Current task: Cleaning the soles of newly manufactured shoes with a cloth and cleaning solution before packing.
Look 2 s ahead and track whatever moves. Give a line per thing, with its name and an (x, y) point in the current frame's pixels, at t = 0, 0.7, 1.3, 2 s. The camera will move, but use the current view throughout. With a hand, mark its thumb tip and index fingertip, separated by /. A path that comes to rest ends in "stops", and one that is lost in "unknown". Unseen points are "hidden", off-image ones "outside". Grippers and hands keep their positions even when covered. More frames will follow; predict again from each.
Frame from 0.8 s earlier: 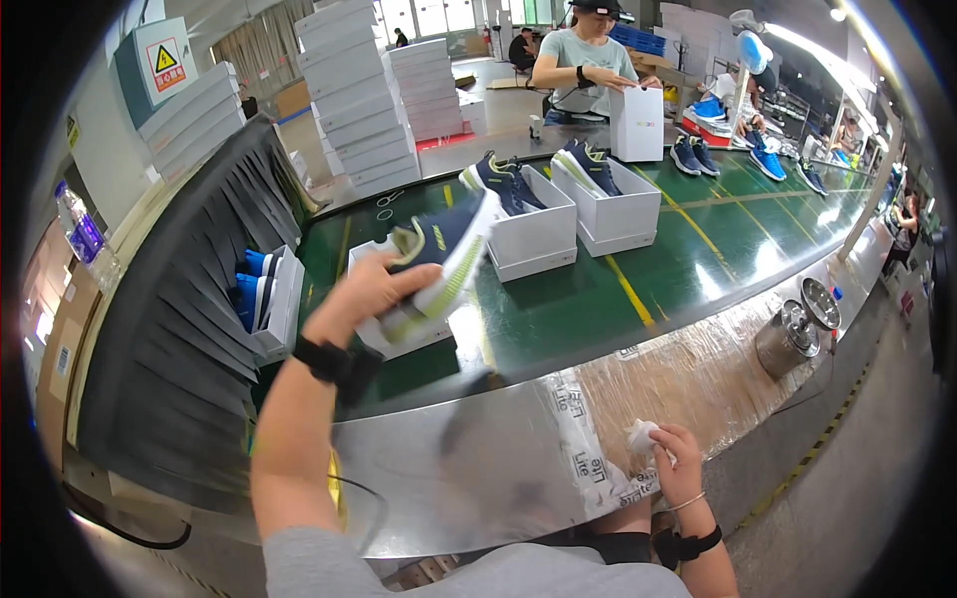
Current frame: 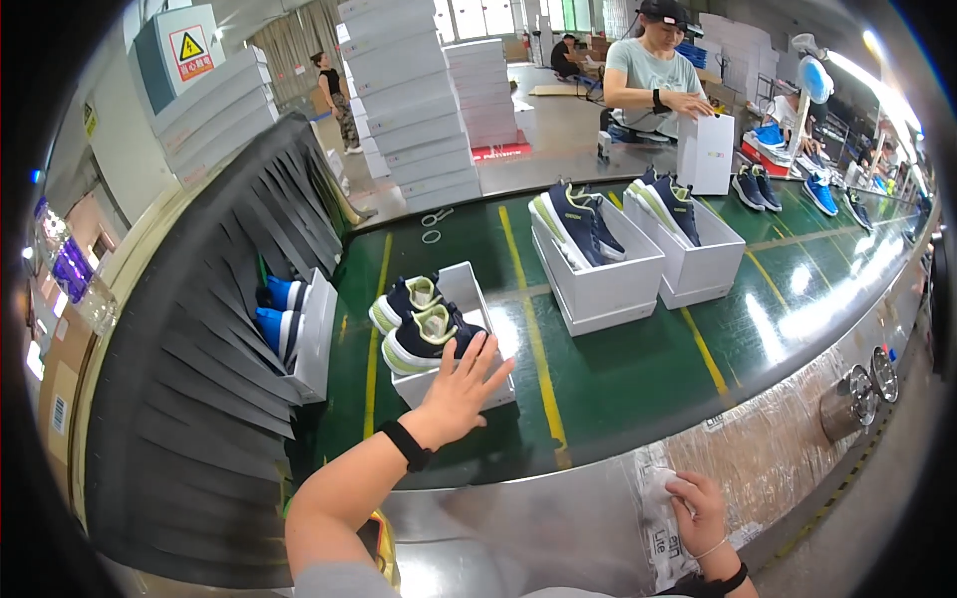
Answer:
pair of navy and lime sneakers: (576, 224) (576, 224) (556, 234) (570, 200)
white cleaning cloth: (662, 487) (725, 473) (722, 486) (718, 472)
left hand: (476, 413)/(501, 360) (523, 241)/(526, 214) (527, 197)/(538, 195) (538, 176)/(543, 160)
right hand: (677, 502)/(672, 489) (737, 475)/(741, 462) (733, 490)/(737, 480) (725, 475)/(732, 463)

